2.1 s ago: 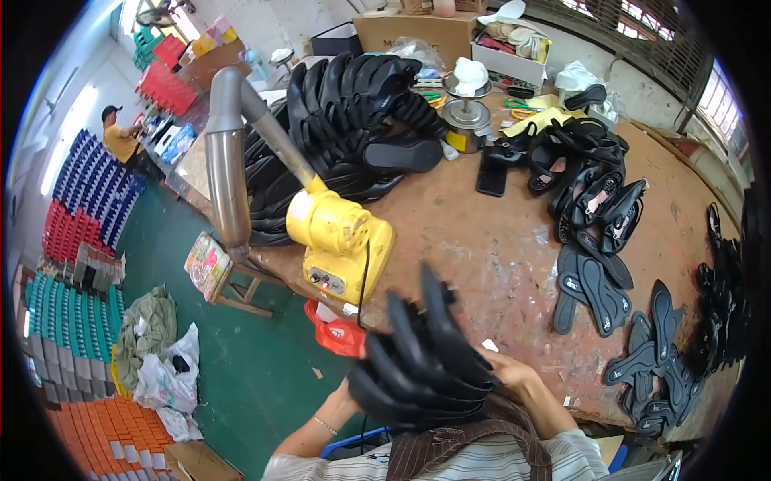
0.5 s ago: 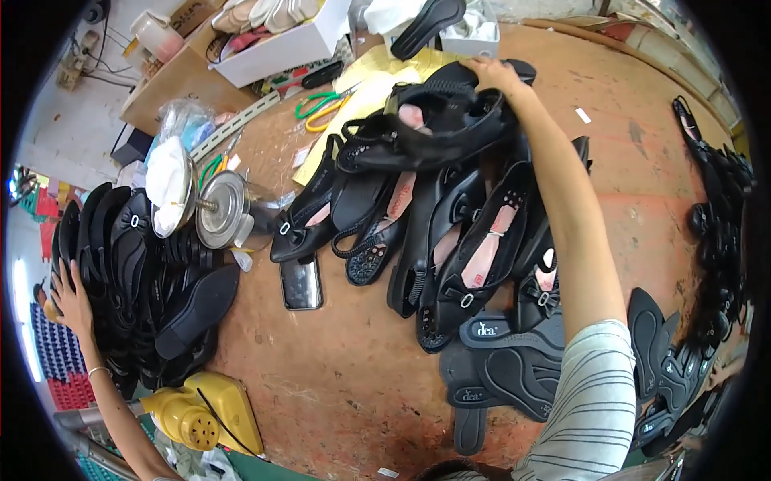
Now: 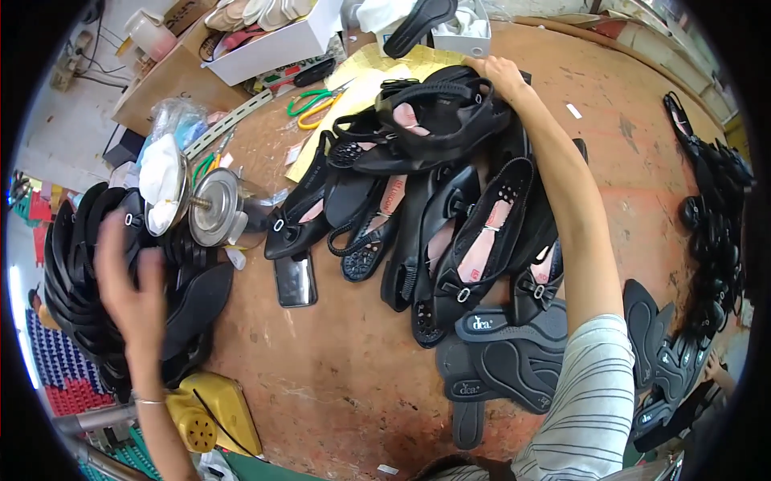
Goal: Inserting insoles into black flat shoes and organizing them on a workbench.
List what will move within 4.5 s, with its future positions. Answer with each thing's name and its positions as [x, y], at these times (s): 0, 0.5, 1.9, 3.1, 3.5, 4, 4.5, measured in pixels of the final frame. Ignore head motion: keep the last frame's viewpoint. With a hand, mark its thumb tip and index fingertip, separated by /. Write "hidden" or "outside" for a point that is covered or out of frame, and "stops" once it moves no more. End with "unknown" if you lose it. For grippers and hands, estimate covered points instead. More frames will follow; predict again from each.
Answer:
black slingback flat with bow: [482, 247] [482, 247] [482, 247] [478, 333] outside [409, 461] [418, 463]
black slingback flat with bow: [422, 120] [424, 214] [460, 219] stops
black pointed flat shoe: [500, 79] [547, 139] [617, 274] stops
dark gray insole: [528, 370] [528, 370] [535, 424] [607, 468] [531, 471] [486, 475] [424, 465]
left hand: [145, 251]/[120, 213] [410, 291]/[401, 212] [491, 425]/[493, 401] [462, 417]/[455, 409] outside [355, 478]/[344, 466] [371, 466]/[356, 454]
right hand: [487, 82]/[465, 59] [599, 163]/[587, 136] [539, 441]/[554, 418] outside/[600, 473] [529, 480]/[520, 460] outside/[460, 475] [395, 472]/[383, 467]

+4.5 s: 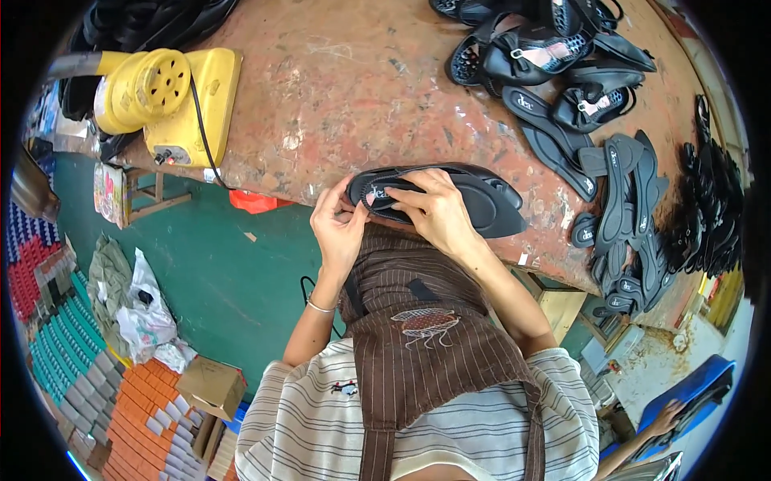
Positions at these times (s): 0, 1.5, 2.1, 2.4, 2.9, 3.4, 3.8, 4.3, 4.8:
black slingback flat with bow: [436, 192] [457, 162] [455, 155] [457, 158] [454, 149] [436, 146] [404, 140] [345, 132] [345, 132]
dark gray insole: [440, 202] [446, 208] [448, 177] [453, 179] [445, 165] [427, 156] hidden hidden hidden
dark gray insole: [618, 186] [618, 186] [618, 186] [618, 186] [618, 186] [618, 210] [642, 149] [603, 207] [529, 287]
left hand: [367, 196]/[353, 174] [441, 266]/[445, 235] [438, 257]/[448, 234] [440, 253]/[448, 232] [436, 247]/[441, 223] [415, 209]/[416, 199] [419, 156]/[411, 95] [587, 196]/[566, 133] [599, 216]/[596, 164]
right hand: [400, 207]/[391, 190] [455, 232]/[453, 207] [457, 165]/[458, 133] [447, 172]/[455, 134] [441, 138]/[445, 136] [590, 183]/[606, 172] [595, 158]/[633, 164] [561, 214]/[586, 201] [565, 278]/[563, 249]

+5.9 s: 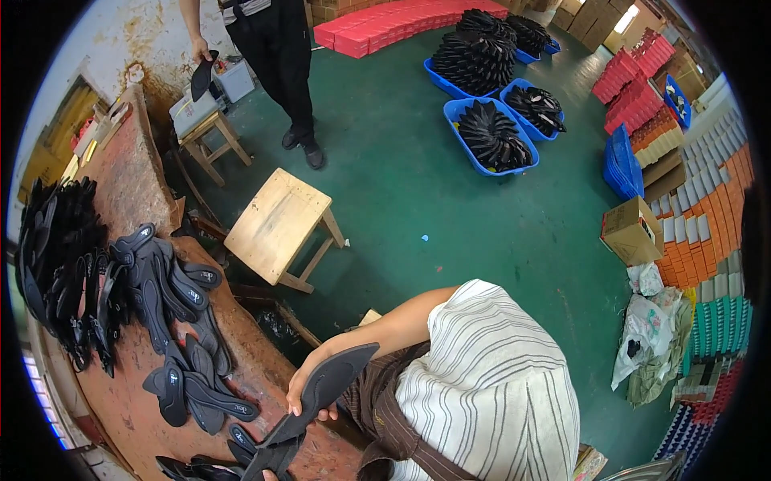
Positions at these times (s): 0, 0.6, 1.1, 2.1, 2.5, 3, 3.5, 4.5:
black slingback flat with bow: outside outside outside outside outside outside outside [348, 471]
dark gray insole: [319, 391] [300, 379] [295, 407] [301, 436] [293, 446] [261, 401] [250, 345] hidden
dark gray insole: [271, 459] [248, 457] [256, 462] [305, 444] [308, 466] [280, 429] [262, 422] [262, 422]
left hand: [290, 471]/[284, 473] outside/[257, 480] [258, 465]/[223, 449] [310, 451]/[290, 449] [303, 454]/[282, 454] [275, 446]/[258, 430] outside outside
right hand: [295, 411]/[307, 422] [279, 380]/[281, 408] [281, 395]/[280, 424] [291, 441]/[305, 443] [291, 454]/[308, 450] [243, 407]/[253, 407] [218, 345]/[228, 351] [195, 338]/[187, 312]

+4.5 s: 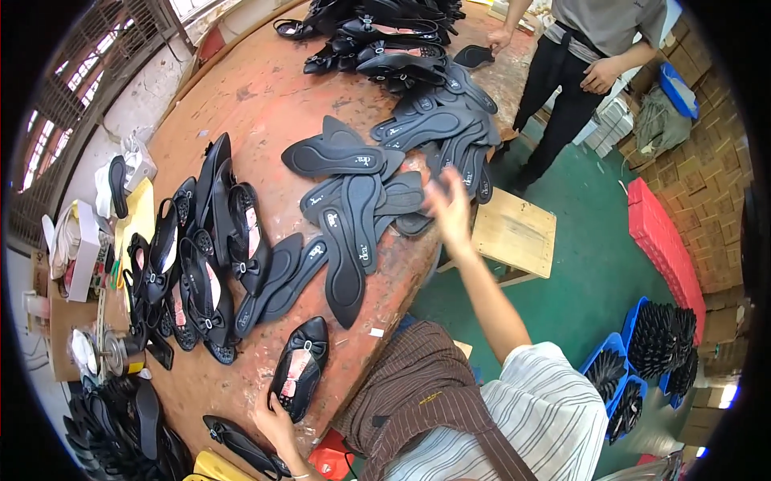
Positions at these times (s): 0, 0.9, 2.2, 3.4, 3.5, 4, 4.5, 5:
black slingback flat with bow: [299, 367] [302, 370] [310, 365] [299, 399] stops
dark gray insole: hidden hidden [403, 206] [310, 381] stops
bunch of dark gray insoles: [464, 162] [463, 167] [278, 141] stops
left hand: [272, 393]/[267, 383] [276, 390]/[263, 387] [281, 394]/[279, 390] [307, 420]/[289, 421] [307, 420]/[289, 421] [296, 415]/[293, 419] stops
right hand: [435, 188]/[449, 172] [474, 138]/[474, 137] [371, 176]/[373, 174] [311, 405]/[300, 409] stops

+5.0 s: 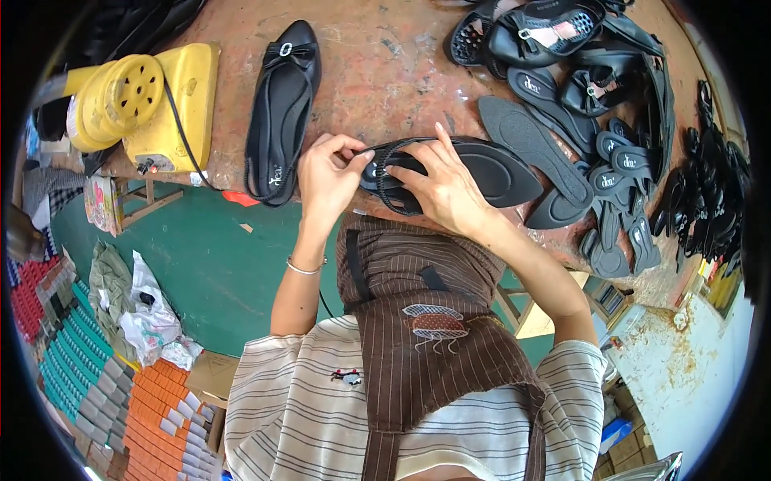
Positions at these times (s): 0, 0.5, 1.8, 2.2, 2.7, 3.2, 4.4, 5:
black slingback flat with bow: [440, 178] [437, 179] [471, 153] [469, 153] [473, 153] [474, 147] [434, 165] [286, 83]
dark gray insole: [458, 176] [450, 173] [461, 174] [460, 173] [462, 172] [465, 166] [426, 181] [280, 99]
dark gray insole: [532, 147] [532, 147] [532, 147] [532, 147] [532, 147] [532, 147] [532, 147] [528, 121]
left hand: [367, 155]/[359, 152] [359, 153]/[355, 153] [436, 249]/[446, 223] [435, 251]/[445, 224] [434, 247]/[442, 228] [442, 240]/[459, 207] [414, 209]/[402, 156] [246, 122]/[246, 107]
right hand: [416, 186]/[397, 170] [414, 202]/[396, 178] [468, 171]/[483, 139] [466, 167]/[477, 144] [460, 161]/[475, 135] [476, 134]/[476, 137] [442, 251]/[432, 223] [533, 155]/[543, 139]

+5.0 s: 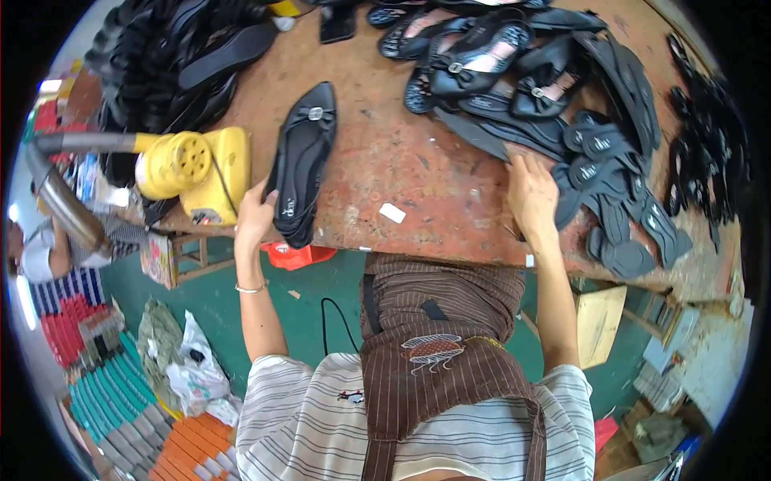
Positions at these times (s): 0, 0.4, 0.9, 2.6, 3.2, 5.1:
black slingback flat with bow: [304, 159] [295, 138] [292, 175] stops
black slingback flat with bow: [479, 57] [479, 57] [479, 57] [430, 219] [439, 200] [418, 177]
dark gray insole: [300, 172] [293, 154] [292, 188] [289, 195] stops
dark gray insole: [494, 144] [481, 180] [522, 214] [430, 207] [440, 188] hidden
left hand: [275, 190]/[274, 179] [266, 166]/[270, 156] [292, 182]/[283, 156] [380, 204]/[367, 191] [379, 208]/[375, 217] [383, 302]/[384, 307]
right hand: [509, 172]/[513, 155] [503, 187]/[500, 154] [537, 214]/[525, 212] [406, 220]/[397, 202] [452, 196]/[449, 172] [420, 203]/[431, 182]

